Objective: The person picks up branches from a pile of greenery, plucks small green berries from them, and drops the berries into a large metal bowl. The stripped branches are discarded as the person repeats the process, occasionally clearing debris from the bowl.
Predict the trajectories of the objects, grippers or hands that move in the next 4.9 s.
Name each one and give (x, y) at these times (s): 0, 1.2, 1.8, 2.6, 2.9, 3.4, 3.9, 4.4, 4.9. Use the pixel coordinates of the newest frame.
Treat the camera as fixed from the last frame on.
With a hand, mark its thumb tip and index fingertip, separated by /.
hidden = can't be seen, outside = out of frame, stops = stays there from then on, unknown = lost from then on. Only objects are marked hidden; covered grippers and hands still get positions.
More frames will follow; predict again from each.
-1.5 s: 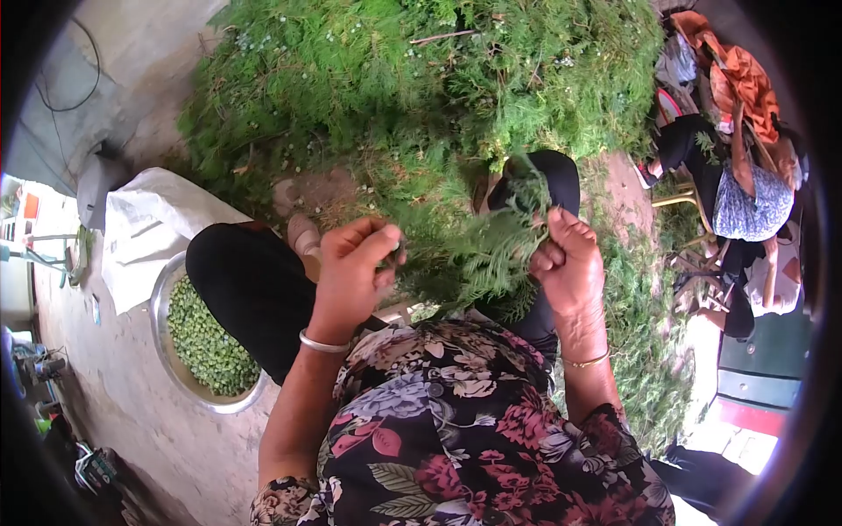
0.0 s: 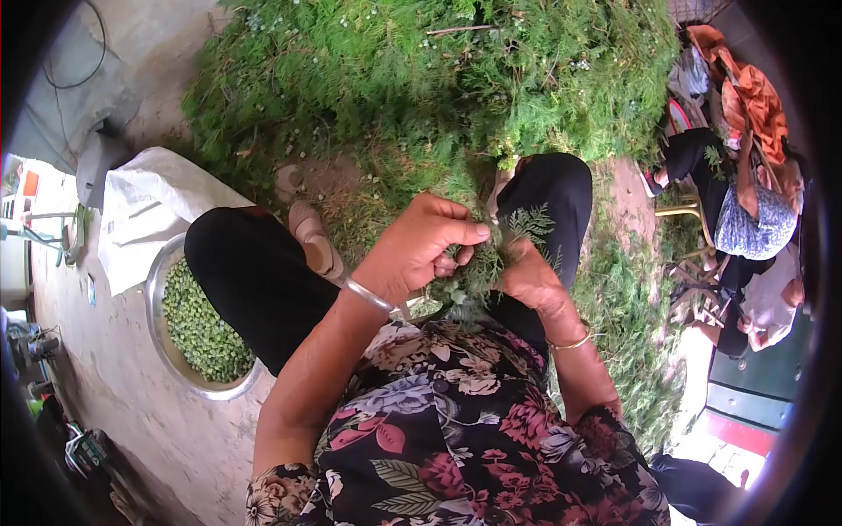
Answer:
large green cypress branch: (484, 267) (496, 248) (498, 236) (513, 238) (505, 236) (494, 237) (466, 258) (515, 233) (511, 232)
left hand: (489, 229)/(477, 243) (466, 279)/(457, 261) (153, 307)/(137, 292) (485, 274)/(485, 273) (490, 271)/(485, 275) (402, 240)/(412, 234) (449, 274)/(457, 260) (215, 259)/(236, 253) (381, 310)/(372, 295)
right hand: (475, 272)/(467, 251) (510, 238)/(524, 254) (588, 222)/(580, 232) (549, 254)/(552, 246) (506, 283)/(509, 262) (520, 283)/(519, 280) (508, 313)/(508, 272) (573, 256)/(570, 258) (589, 253)/(579, 244)

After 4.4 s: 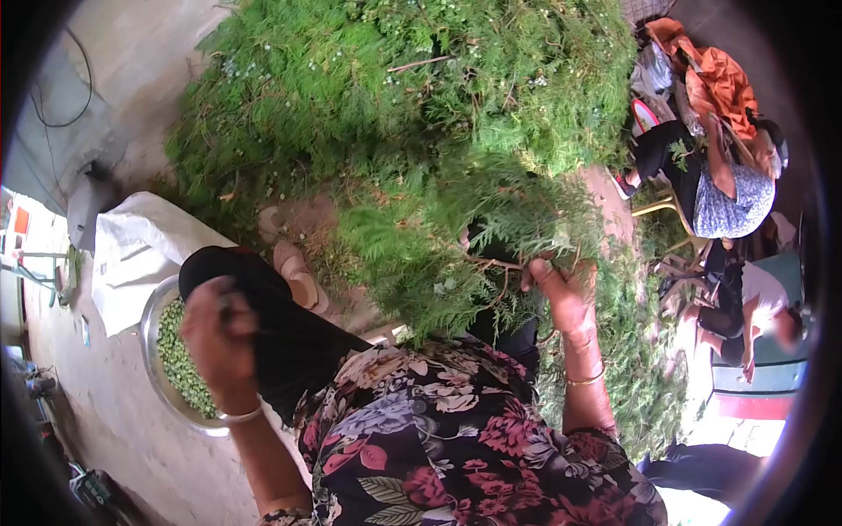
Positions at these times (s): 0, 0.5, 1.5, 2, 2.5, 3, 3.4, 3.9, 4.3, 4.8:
large green cypress branch: (474, 250) (469, 249) (487, 246) (497, 253) (489, 289) (483, 276) (483, 271) (464, 278) (468, 284) (472, 280)
left hand: (207, 290)/(224, 285) (351, 326)/(342, 314) (471, 305)/(477, 283) (476, 296)/(482, 281) (493, 279)/(500, 274) (469, 269)/(474, 269) (472, 277)/(474, 276) (368, 250)/(376, 246) (442, 291)/(440, 289) (452, 285)/(450, 283)
right hand: (531, 264)/(529, 265) (545, 258)/(535, 251) (547, 258)/(542, 254) (550, 260)/(543, 253) (499, 312)/(506, 254) (497, 298)/(492, 272) (489, 300)/(483, 283) (499, 310)/(498, 300) (490, 325)/(475, 300) (491, 317)/(481, 294)

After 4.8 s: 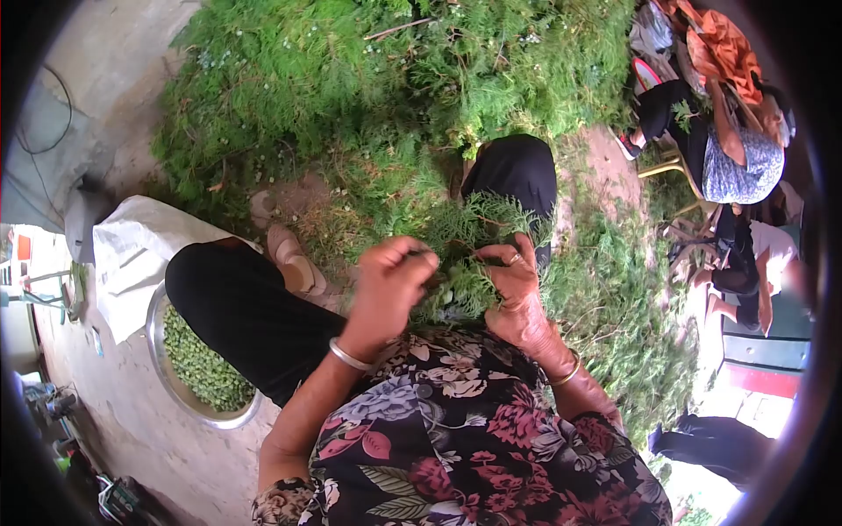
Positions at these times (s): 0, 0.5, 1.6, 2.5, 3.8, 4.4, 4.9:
large green cypress branch: (463, 256) (467, 255) (463, 242) (488, 239) (516, 222) (498, 231) (482, 243)
handful of green berries: hidden hidden hidden (413, 284) hidden (355, 284) hidden
left hand: (438, 266)/(437, 264) (456, 276)/(452, 278) (465, 273)/(456, 266) (370, 246)/(431, 259) (450, 294)/(457, 282) (336, 273)/(359, 264) (149, 347)/(123, 345)
right hand: (487, 297)/(473, 272) (487, 297)/(475, 276) (475, 284)/(491, 287) (518, 259)/(533, 272) (463, 304)/(465, 293) (535, 275)/(529, 256) (574, 280)/(580, 269)

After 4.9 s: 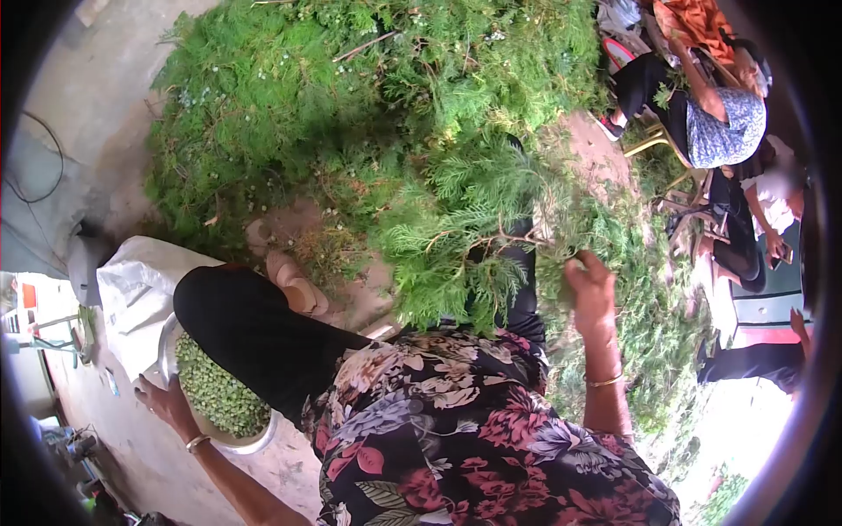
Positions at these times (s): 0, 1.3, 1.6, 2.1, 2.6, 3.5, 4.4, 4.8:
small green cypress sprig: hidden hidden (376, 103) (355, 106) (284, 1) (274, 23) (275, 43) (292, 51)
left hand: (162, 379)/(136, 378) (386, 266)/(385, 257) (376, 227)/(378, 212) (341, 186)/(343, 178) (318, 121)/(318, 104) (313, 136)/(316, 105) (310, 118)/(312, 116) (323, 113)/(326, 107)
right hand: (562, 266)/(569, 254) (390, 86)/(396, 87) (385, 93)/(392, 96) (388, 91)/(388, 93) (322, 114)/(327, 92) (323, 93)/(324, 99) (306, 112)/(315, 103) (317, 105)/(319, 97)

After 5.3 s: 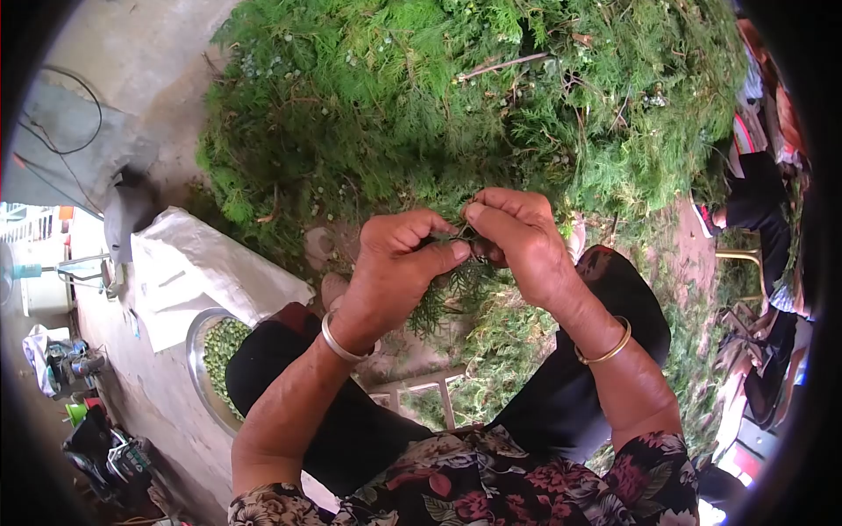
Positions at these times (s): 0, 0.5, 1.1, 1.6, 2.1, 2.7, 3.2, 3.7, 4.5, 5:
small green cypress sprig: (450, 263) (502, 251) hidden hidden hidden hidden hidden hidden hidden hidden
left hand: (460, 249)/(458, 250) (445, 235)/(439, 230) (525, 367)/(532, 343) (460, 279)/(461, 276) (419, 282)/(419, 281) (431, 276)/(426, 284) (473, 284)/(474, 292) (440, 291)/(441, 291) (401, 255)/(402, 251) (349, 268)/(348, 271)
right hand: (473, 209)/(479, 236) (509, 186)/(492, 206) (572, 177)/(561, 183) (595, 183)/(576, 193) (549, 188)/(541, 203) (530, 194)/(524, 206) (524, 197)/(516, 210) (505, 206)/(501, 217) (498, 202)/(498, 217) (492, 209)/(494, 223)

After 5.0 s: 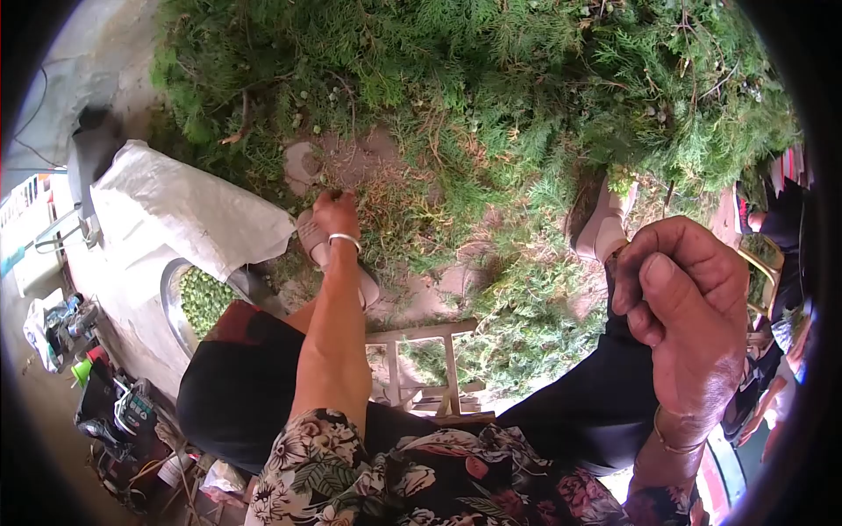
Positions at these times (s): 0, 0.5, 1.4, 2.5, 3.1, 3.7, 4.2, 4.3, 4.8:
handful of green berries: hidden hidden hidden hidden (577, 266) (610, 362) (471, 495) (247, 518) hidden
thin brown twig: hidden hidden hidden hidden hidden (760, 224) (647, 244) (624, 247) (526, 261)
left hand: (341, 192)/(340, 195) (340, 186)/(340, 189) (341, 200)/(339, 198) (391, 228)/(383, 225) (573, 211)/(596, 214) (629, 329)/(644, 321) (442, 496)/(499, 479) (207, 514)/(201, 496) (239, 350)/(224, 344)
right hand: (653, 246)/(634, 256) (613, 236)/(600, 251) (625, 250)/(606, 264) (656, 264)/(633, 266) (691, 264)/(629, 289) (770, 251)/(747, 249) (702, 315)/(685, 348) (683, 304)/(663, 319) (550, 270)/(544, 260)

